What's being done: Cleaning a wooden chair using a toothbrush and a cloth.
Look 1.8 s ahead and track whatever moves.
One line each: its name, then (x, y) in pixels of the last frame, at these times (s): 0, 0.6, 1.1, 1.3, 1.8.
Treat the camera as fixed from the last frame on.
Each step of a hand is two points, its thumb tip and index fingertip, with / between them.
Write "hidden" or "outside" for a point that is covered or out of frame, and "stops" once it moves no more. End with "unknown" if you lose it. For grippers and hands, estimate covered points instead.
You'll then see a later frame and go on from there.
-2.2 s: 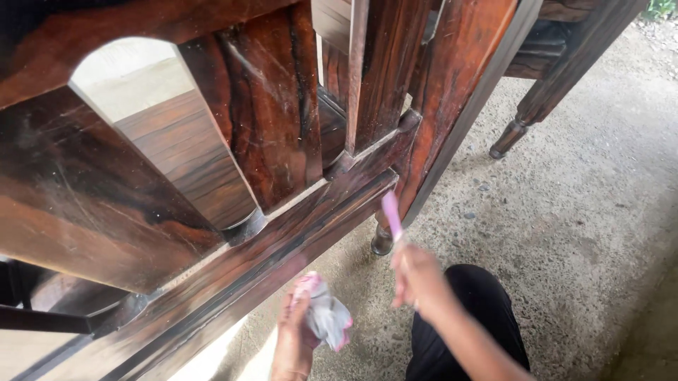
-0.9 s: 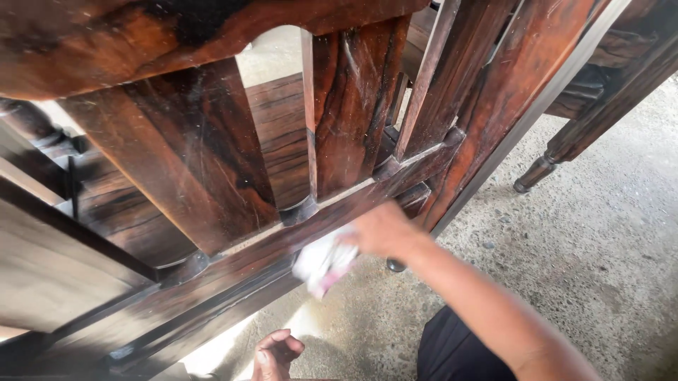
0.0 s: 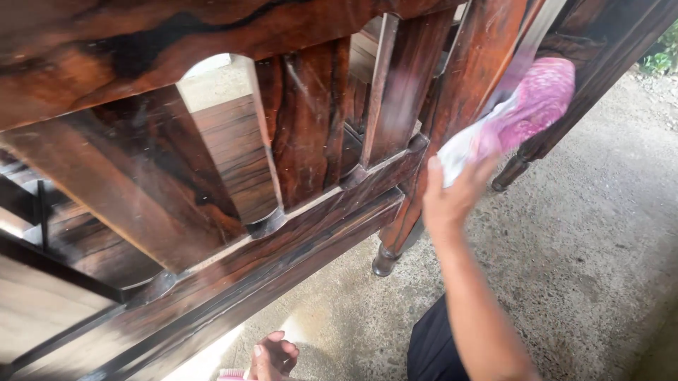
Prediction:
pink toothbrush: (242, 376) (254, 370) (279, 380) hidden hidden
pink and white cloth: (511, 119) (376, 220) (383, 214) (347, 254) (378, 230)
right hand: (435, 169)/(473, 149) (346, 234)/(380, 218) (374, 215)/(397, 210) (366, 238)/(375, 233) (393, 198)/(392, 206)

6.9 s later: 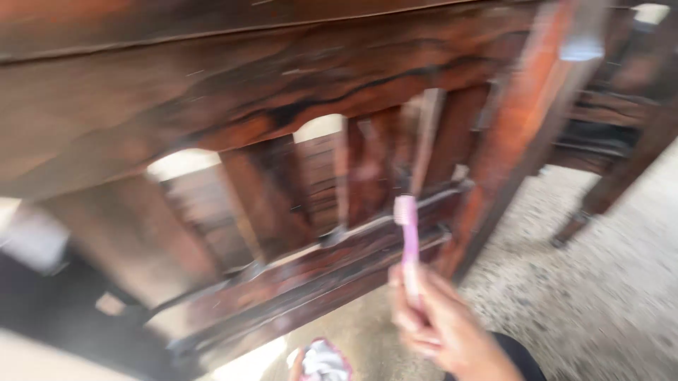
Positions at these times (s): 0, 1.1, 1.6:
pink toothbrush: (410, 254) (347, 236) (310, 260)
pink and white cloth: (323, 362) (337, 364) (348, 364)
left hand: (304, 353)/(322, 345) (319, 341)/(332, 339) (332, 346)/(344, 341)
right hand: (418, 270)/(394, 283) (359, 245)/(365, 240) (336, 258)/(341, 252)

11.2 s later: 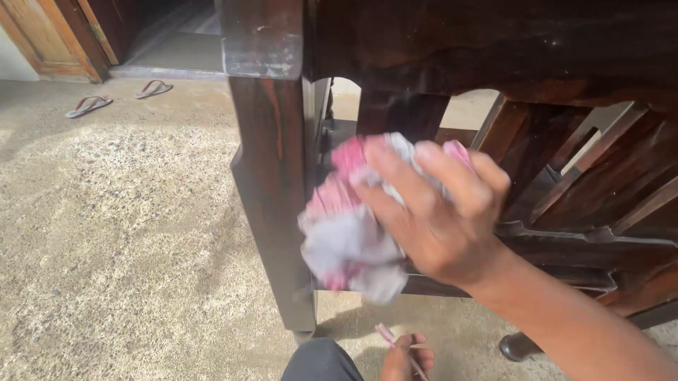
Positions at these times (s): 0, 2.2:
pink and white cloth: (358, 217) (383, 259)
left hand: (404, 335)/(420, 343) (189, 202)/(209, 207)
right hand: (346, 228)/(358, 186) (402, 255)/(382, 256)

